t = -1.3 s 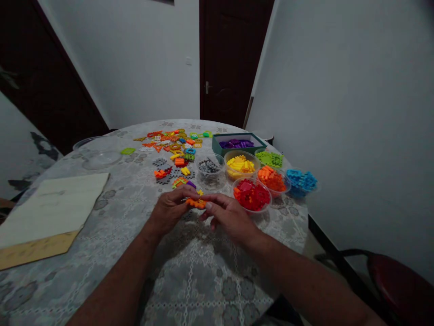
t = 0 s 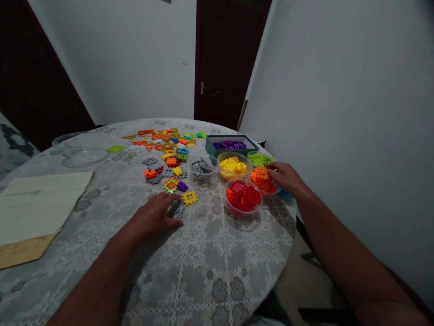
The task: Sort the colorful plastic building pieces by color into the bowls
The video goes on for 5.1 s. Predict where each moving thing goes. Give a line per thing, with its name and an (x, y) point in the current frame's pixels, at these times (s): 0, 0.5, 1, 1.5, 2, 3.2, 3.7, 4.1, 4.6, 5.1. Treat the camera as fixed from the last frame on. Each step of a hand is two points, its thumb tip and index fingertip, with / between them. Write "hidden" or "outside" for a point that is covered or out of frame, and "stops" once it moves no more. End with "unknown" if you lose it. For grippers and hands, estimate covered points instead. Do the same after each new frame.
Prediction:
yellow lattice square: (190, 197) (190, 197) (187, 199) (192, 199) (185, 204) hidden hidden hidden hidden (232, 162)
gray flat building piece: (177, 209) (175, 210) (175, 207) (177, 205) (175, 204) (177, 196) (172, 201) (174, 190) hidden hidden
left hand: (179, 220)/(181, 199) (180, 221)/(178, 205) (177, 217)/(179, 195) (179, 215)/(182, 193) (179, 210)/(186, 199) (175, 208)/(183, 189) (174, 190)/(174, 189) (169, 186)/(172, 190) (154, 183)/(157, 186) (157, 178)/(157, 171)
right hand: (268, 172)/(263, 168) (265, 173)/(260, 170) (191, 203)/(187, 193) (190, 203)/(192, 194) (188, 204)/(184, 201) (190, 197)/(184, 194) (175, 206)/(174, 208) (180, 192)/(189, 198) (206, 162)/(203, 160) (180, 252)/(172, 254)

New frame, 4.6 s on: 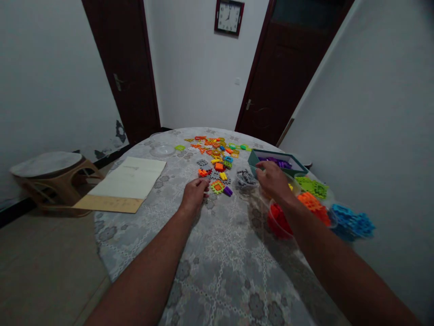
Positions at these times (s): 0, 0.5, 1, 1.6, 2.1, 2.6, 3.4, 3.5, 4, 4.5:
yellow ridged block: (223, 177) (223, 177) (223, 177) (223, 177) (221, 204) (222, 219) (222, 219) (222, 219) (222, 219) (234, 221)
green square frame: (217, 187) (217, 187) (217, 187) (217, 187) (217, 214) (217, 235) stops
blue ring piece: (228, 159) (228, 159) (228, 159) (228, 164) (226, 178) (235, 193) stops
left hand: (211, 180)/(211, 183) (212, 176)/(212, 170) (230, 161)/(228, 159) (231, 166)/(224, 164) (230, 183)/(223, 180) (228, 186)/(228, 182) (214, 172)/(208, 168) unknown
right hand: (257, 172)/(253, 170) (225, 246)/(219, 245) (214, 249)/(215, 247) (213, 247)/(213, 248) (230, 236)/(223, 233) (228, 235)/(225, 219) (227, 233)/(226, 214) (227, 232)/(226, 214) (227, 230)/(226, 215) (233, 225)/(231, 216)

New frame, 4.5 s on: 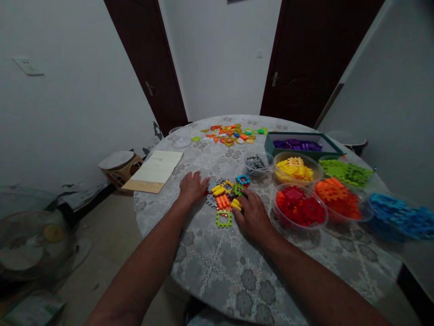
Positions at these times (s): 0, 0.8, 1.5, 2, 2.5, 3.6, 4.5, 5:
orange ridged block: (207, 166) (215, 178) (199, 176) (202, 174) (200, 176) (201, 179) (205, 177) (206, 177)
yellow ridged block: (236, 205) (239, 198) (220, 187) (221, 189) hidden hidden hidden hidden
green square frame: (224, 218) (224, 218) (224, 218) (224, 218) (224, 218) (238, 230) (238, 226) (323, 163)
green lattice square: (237, 189) (237, 189) (237, 189) (237, 189) (237, 189) (236, 225) (240, 224) (328, 163)
right hand: (236, 208)/(235, 199) (241, 203)/(237, 199) (220, 200)/(220, 199) (224, 193)/(224, 193) (285, 157)/(285, 152) (242, 224)/(239, 219) (237, 234)/(240, 219) (323, 169)/(320, 162)

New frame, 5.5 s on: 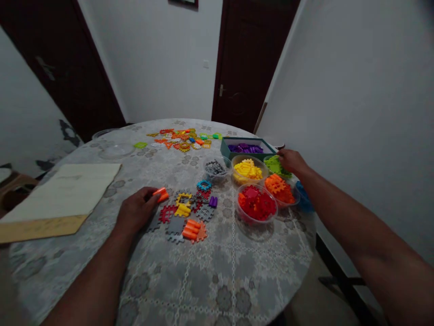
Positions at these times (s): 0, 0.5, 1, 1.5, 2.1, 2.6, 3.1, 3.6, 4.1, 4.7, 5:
orange ridged block: (161, 195) (166, 196) (166, 196) (174, 205) (224, 189) (299, 183) (292, 190) stops
orange ridged block: (192, 230) (192, 230) (191, 231) (181, 205) (228, 191) (301, 185) (292, 194) (288, 197) stops
left hand: (160, 195)/(159, 194) (162, 197)/(164, 194) (161, 197)/(166, 193) (172, 204)/(172, 201) (161, 194)/(162, 192) (167, 194)/(165, 194) (160, 194)/(159, 194) (165, 194)/(166, 193) (182, 215)/(188, 203) (180, 214)/(187, 200) (179, 213)/(183, 193)
right hand: (281, 159)/(278, 155) (229, 203)/(223, 199) (191, 236)/(188, 232) (174, 213)/(175, 212) (224, 197)/(222, 185) (298, 186)/(302, 180) (300, 191)/(295, 187) (220, 231)/(214, 222) (200, 244)/(200, 228) (203, 232)/(199, 227) (205, 226)/(203, 222)

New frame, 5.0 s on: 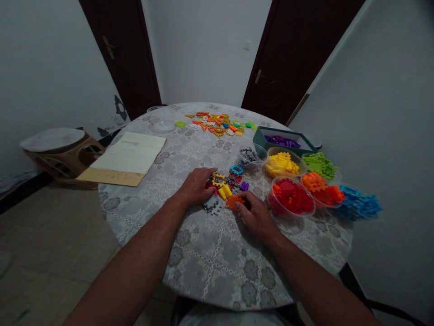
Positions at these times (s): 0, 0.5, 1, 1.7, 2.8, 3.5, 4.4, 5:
yellow ridged block: (225, 192) (225, 192) (225, 192) (225, 192) (229, 179) (296, 157) hidden hidden
blue ring piece: (236, 170) (236, 170) (236, 170) (236, 170) (236, 170) (236, 170) (236, 172) (219, 177)
orange solid square: (235, 202) (263, 191) (336, 189) (331, 193) stops
yellow square frame: (218, 179) (220, 178) (220, 177) (219, 175) (226, 174) (286, 160) (299, 164) (299, 164)
left hand: (213, 187)/(219, 171) (217, 184)/(217, 175) (218, 183)/(218, 173) (213, 183)/(220, 169) (220, 184)/(226, 167) (202, 174)/(205, 167) (192, 171)/(200, 166) (216, 180)/(219, 176)
right hand: (238, 203)/(236, 200) (274, 196)/(269, 189) (350, 196)/(340, 190) (301, 203)/(292, 195) (228, 184)/(227, 183) (299, 158)/(298, 151) (238, 177)/(233, 168) (219, 181)/(218, 178)

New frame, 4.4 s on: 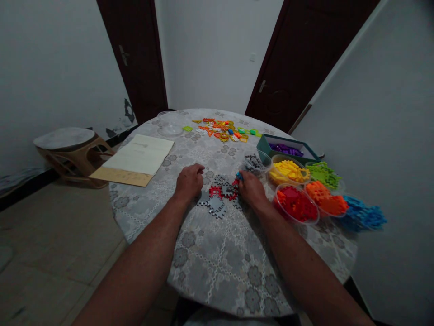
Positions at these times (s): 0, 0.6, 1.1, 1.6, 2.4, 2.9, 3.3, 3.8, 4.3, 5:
purple ridged block: (248, 190) (248, 190) (248, 190) (248, 190) (248, 190) (249, 195) (251, 199) hidden hidden hidden
blue ring piece: (239, 177) (223, 181) (266, 178) (367, 192) (365, 200) (364, 205) stops
left hand: (198, 174)/(205, 169) (221, 183)/(224, 180) (218, 178)/(215, 175) (219, 178)/(216, 177) (218, 180)/(218, 176) (215, 179)/(215, 176) (213, 179)/(215, 177) (211, 179)/(214, 175) (215, 188)/(218, 176) (212, 182)/(216, 175)
right hand: (242, 181)/(237, 173) (225, 185)/(223, 181) (282, 183)/(275, 178) (384, 193)/(376, 189) (369, 191)/(360, 187) (253, 198)/(244, 189) (255, 199)/(248, 193) (278, 157)/(273, 150) (240, 186)/(236, 185) (240, 205)/(240, 200)

